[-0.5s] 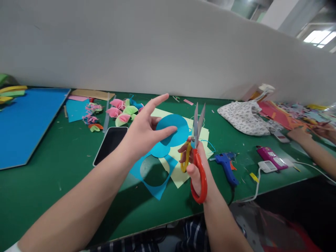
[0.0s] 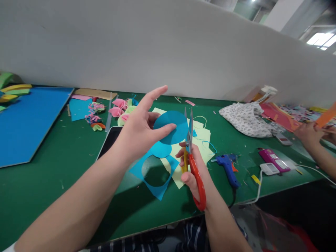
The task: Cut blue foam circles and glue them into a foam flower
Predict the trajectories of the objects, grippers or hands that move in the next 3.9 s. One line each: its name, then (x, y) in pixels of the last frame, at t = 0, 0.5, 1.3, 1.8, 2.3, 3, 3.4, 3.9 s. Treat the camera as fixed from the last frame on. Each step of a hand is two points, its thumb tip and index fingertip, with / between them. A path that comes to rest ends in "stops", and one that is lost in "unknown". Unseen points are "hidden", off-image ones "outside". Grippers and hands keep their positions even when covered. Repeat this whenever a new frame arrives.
large blue foam circle: (171, 128) (171, 130) (169, 131) (168, 131) (167, 128) (164, 123) (161, 119) (167, 124)
left hand: (176, 128)/(168, 89) (176, 130)/(169, 91) (174, 132)/(170, 92) (173, 131)/(169, 92) (171, 127)/(165, 90) (171, 120)/(161, 86) (168, 116)/(156, 82) (172, 121)/(165, 88)
right hand: (185, 178)/(180, 146) (187, 178)/(180, 147) (187, 180)/(179, 148) (186, 175)/(179, 151) (186, 176)/(180, 153) (185, 178)/(180, 156) (183, 178)/(180, 157) (195, 187)/(181, 148)

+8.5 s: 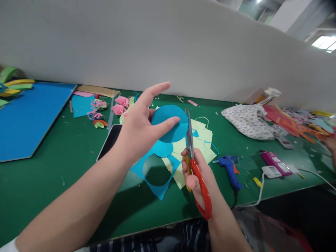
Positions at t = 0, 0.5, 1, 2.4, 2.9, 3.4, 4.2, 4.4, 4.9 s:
scissors with red and yellow handles: (192, 160) (192, 160) (192, 161) (200, 159) (200, 159) (193, 156) (184, 161) (184, 164) (191, 156)
large blue foam circle: (170, 124) (169, 122) (167, 120) (178, 157) (171, 148) (163, 145) (164, 147) (162, 147) (161, 148)
left hand: (182, 122)/(171, 86) (180, 118)/(168, 83) (179, 117)/(166, 82) (187, 160)/(193, 132) (174, 149)/(166, 130) (167, 145)/(164, 142) stops
right hand: (190, 183)/(180, 155) (188, 183)/(180, 156) (188, 184)/(181, 158) (190, 150)/(189, 151) (179, 154)/(180, 160) (197, 163)/(195, 152) (195, 188)/(177, 151) (191, 195)/(177, 153) (181, 162)/(184, 150)

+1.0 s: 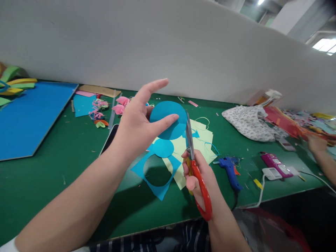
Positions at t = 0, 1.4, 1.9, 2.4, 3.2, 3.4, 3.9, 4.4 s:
scissors with red and yellow handles: (193, 161) (201, 159) (201, 159) (194, 157) (185, 161) (185, 164) (192, 157) (192, 153)
large blue foam circle: (169, 120) (178, 158) (172, 148) (164, 146) (164, 147) (162, 147) (161, 148) (165, 149)
left hand: (180, 118)/(168, 83) (188, 160)/(193, 133) (175, 149)/(167, 131) (168, 145)/(164, 142) (170, 146)/(165, 145) (169, 145)/(164, 145) (167, 147)/(164, 144) (165, 144)/(162, 149)
right hand: (189, 184)/(182, 158) (191, 151)/(189, 152) (180, 154)/(180, 160) (197, 163)/(195, 153) (196, 189)/(178, 152) (192, 195)/(177, 153) (181, 162)/(185, 150) (188, 151)/(189, 147)

